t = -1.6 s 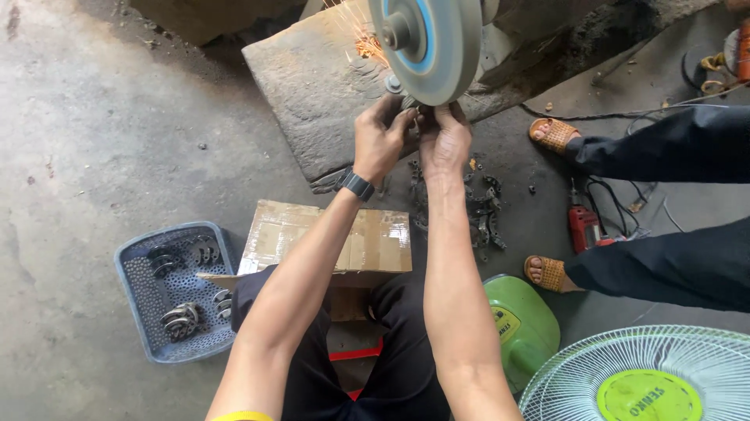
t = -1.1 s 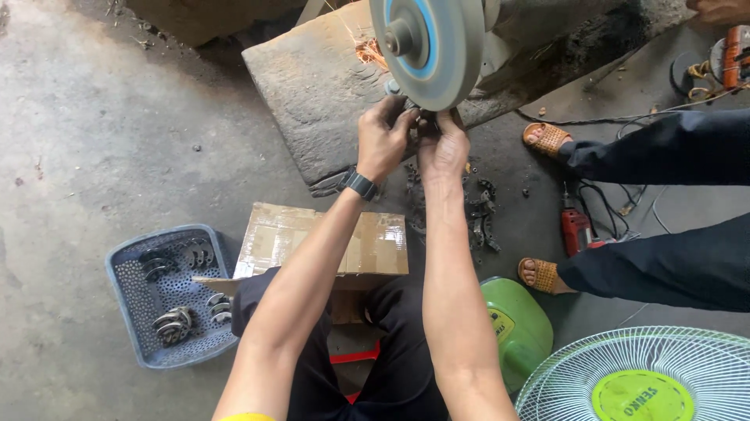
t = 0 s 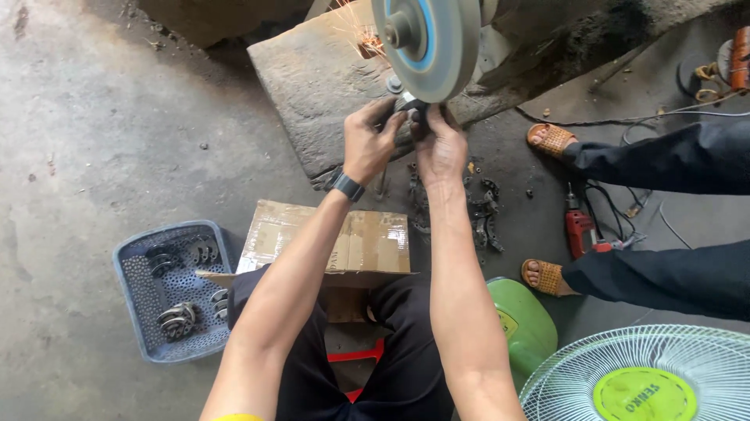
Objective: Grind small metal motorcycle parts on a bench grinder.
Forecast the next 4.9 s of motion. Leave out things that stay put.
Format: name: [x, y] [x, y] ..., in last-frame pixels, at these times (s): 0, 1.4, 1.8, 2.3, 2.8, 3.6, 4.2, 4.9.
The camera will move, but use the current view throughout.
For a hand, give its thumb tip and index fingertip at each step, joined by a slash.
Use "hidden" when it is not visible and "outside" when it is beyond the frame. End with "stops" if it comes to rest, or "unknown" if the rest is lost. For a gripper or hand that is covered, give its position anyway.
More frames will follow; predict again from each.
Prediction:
curved metal clutch shoe with shiny rim: [411, 106] [404, 108] [388, 102] [410, 109] [425, 113] [414, 112] [410, 106] [393, 105]
left hand: [401, 114]/[396, 96] [391, 127]/[386, 112] [372, 122]/[367, 102] [403, 127]/[398, 116] [416, 117]/[410, 102] [403, 128]/[400, 119] [401, 114]/[397, 97] [378, 123]/[375, 107]
right hand: [435, 103]/[432, 97] [419, 104]/[417, 95] [404, 104]/[398, 97] [431, 104]/[426, 91] [447, 104]/[442, 92] [433, 107]/[434, 97] [433, 104]/[438, 95] [410, 109]/[408, 101]

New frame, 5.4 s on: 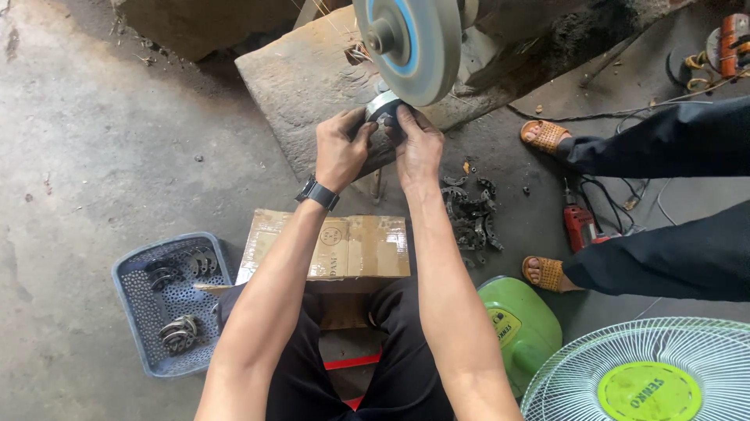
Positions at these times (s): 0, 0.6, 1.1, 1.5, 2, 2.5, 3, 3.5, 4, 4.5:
curved metal clutch shoe with shiny rim: [383, 106] [378, 103] [357, 110] [377, 106] [373, 101] [353, 105] [368, 99] [372, 97] [356, 103] [391, 111]
left hand: [372, 125]/[368, 107] [362, 122]/[358, 104] [338, 126]/[335, 107] [366, 127]/[361, 111] [358, 122]/[355, 104] [335, 123]/[333, 107] [356, 120]/[351, 103] [360, 116]/[355, 98] [340, 122]/[339, 103] [385, 134]/[384, 126]
right hand: [403, 108]/[400, 102] [396, 110]/[392, 105] [375, 114]/[371, 109] [397, 107]/[392, 105] [393, 106]/[386, 104] [374, 109]/[368, 105] [388, 105]/[384, 101] [393, 102]/[392, 97] [376, 106]/[372, 101] [411, 107]/[410, 101]

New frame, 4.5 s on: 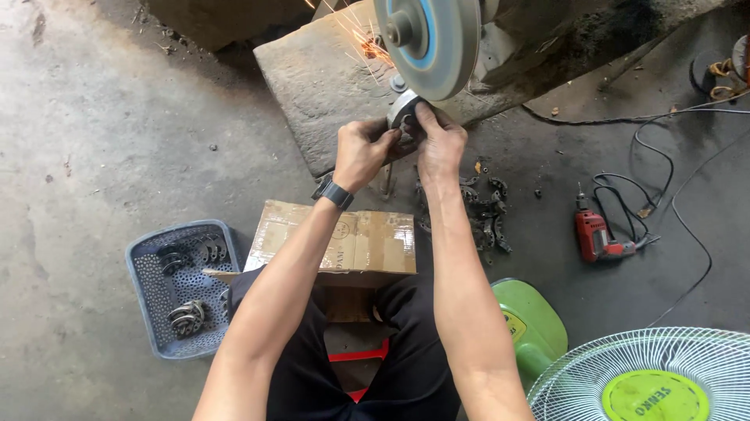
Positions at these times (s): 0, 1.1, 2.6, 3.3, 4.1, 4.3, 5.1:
curved metal clutch shoe with shiny rim: [403, 109] [391, 109] [437, 110] [410, 106] [425, 111] [401, 103] [399, 99]
left hand: [396, 132]/[395, 123] [373, 131]/[370, 111] [429, 111]/[423, 101] [397, 121]/[392, 108] [420, 118]/[422, 120] [393, 124]/[391, 117] [389, 109]/[384, 95]
right hand: [423, 105]/[422, 100] [409, 112]/[403, 103] [462, 98]/[455, 87] [431, 105]/[428, 97] [449, 98]/[444, 88] [419, 97]/[415, 87] [422, 100]/[420, 91]

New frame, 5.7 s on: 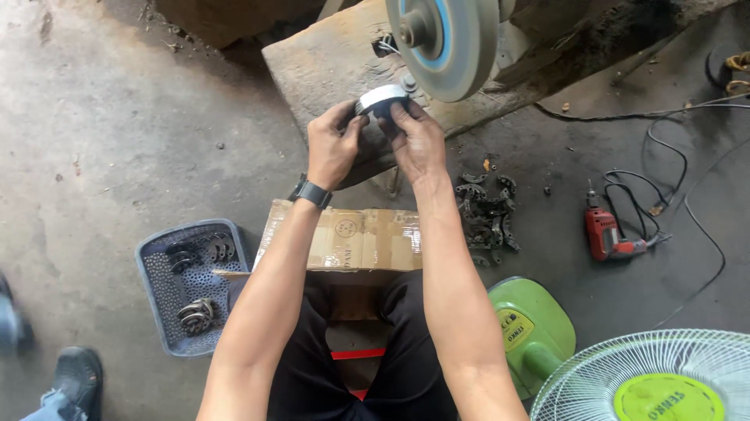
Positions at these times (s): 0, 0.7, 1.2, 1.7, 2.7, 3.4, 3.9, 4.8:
curved metal clutch shoe with shiny rim: [381, 98] [406, 97] [399, 99] [408, 98] [426, 111] [433, 106] [412, 108] [436, 106]
left hand: [361, 116]/[358, 98] [395, 116]/[392, 99] [378, 116]/[377, 98] [397, 115]/[395, 95] [405, 120]/[402, 107] [425, 115]/[422, 116] [405, 128]/[409, 134] [417, 118]/[421, 94]
right hand: [399, 104]/[397, 95] [426, 99]/[425, 91] [416, 105]/[410, 99] [429, 102]/[424, 97] [439, 119]/[431, 115] [453, 113]/[446, 108] [428, 105]/[422, 100] [453, 113]/[448, 103]

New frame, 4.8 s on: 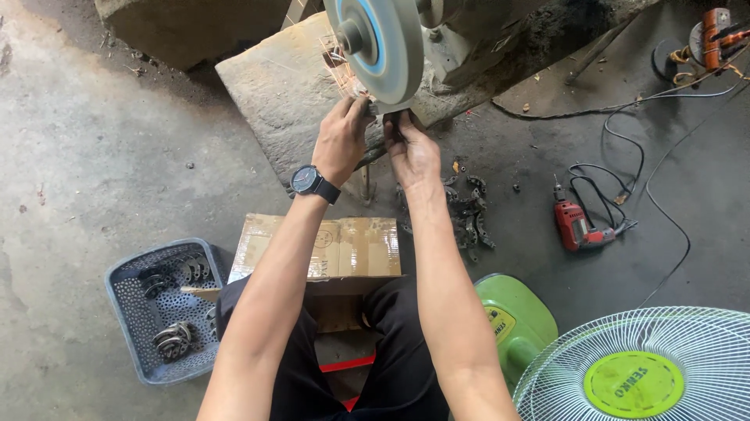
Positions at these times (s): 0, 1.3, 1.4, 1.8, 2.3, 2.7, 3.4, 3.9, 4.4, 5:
curved metal clutch shoe with shiny rim: [388, 108] [363, 121] [358, 128] [336, 177] [284, 185] [131, 256] [214, 314] [213, 310] hidden hidden
left hand: [368, 119]/[369, 96] [347, 145]/[342, 131] [348, 159]/[340, 135] [330, 215]/[335, 188] [265, 224]/[272, 199] [136, 270]/[130, 259] [205, 328]/[203, 319] [200, 325]/[197, 320] [165, 241]/[161, 225] [412, 218]/[417, 206]
right hand: [406, 114]/[401, 105] [381, 116]/[373, 110] [374, 119]/[363, 113] [346, 169]/[336, 167] [284, 189]/[279, 176] [176, 243]/[168, 228] [137, 279]/[129, 267] [142, 272]/[139, 260] [208, 232]/[217, 225] [437, 202]/[444, 202]

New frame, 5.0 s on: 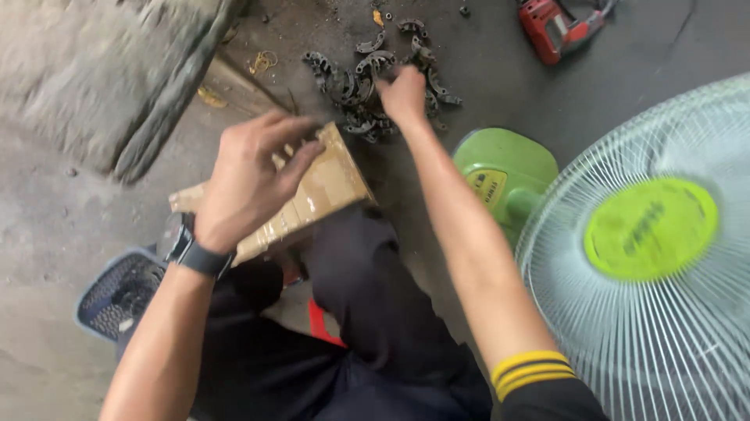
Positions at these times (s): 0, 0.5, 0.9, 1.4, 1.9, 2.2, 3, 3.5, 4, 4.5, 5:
dark curved metal clutch shoe: hidden [345, 84] [329, 18] [156, 4] [116, 12] [112, 11] [111, 13] [97, 19] [94, 21] [95, 17] [125, 19]
left hand: [319, 144]/[319, 120] [305, 132]/[303, 116] [285, 92]/[254, 47] [133, 55]/[117, 32] [86, 32]/[66, 22] [78, 30]/[59, 18] [88, 35]/[65, 20] [91, 51]/[69, 41] [97, 59]/[76, 46] [99, 55]/[75, 37] [125, 51]/[103, 33]
right hand: [378, 82]/[387, 78] [337, 96]/[338, 88] [334, 22]/[328, 16] [188, 6]/outside outside outside outside outside outside outside outside

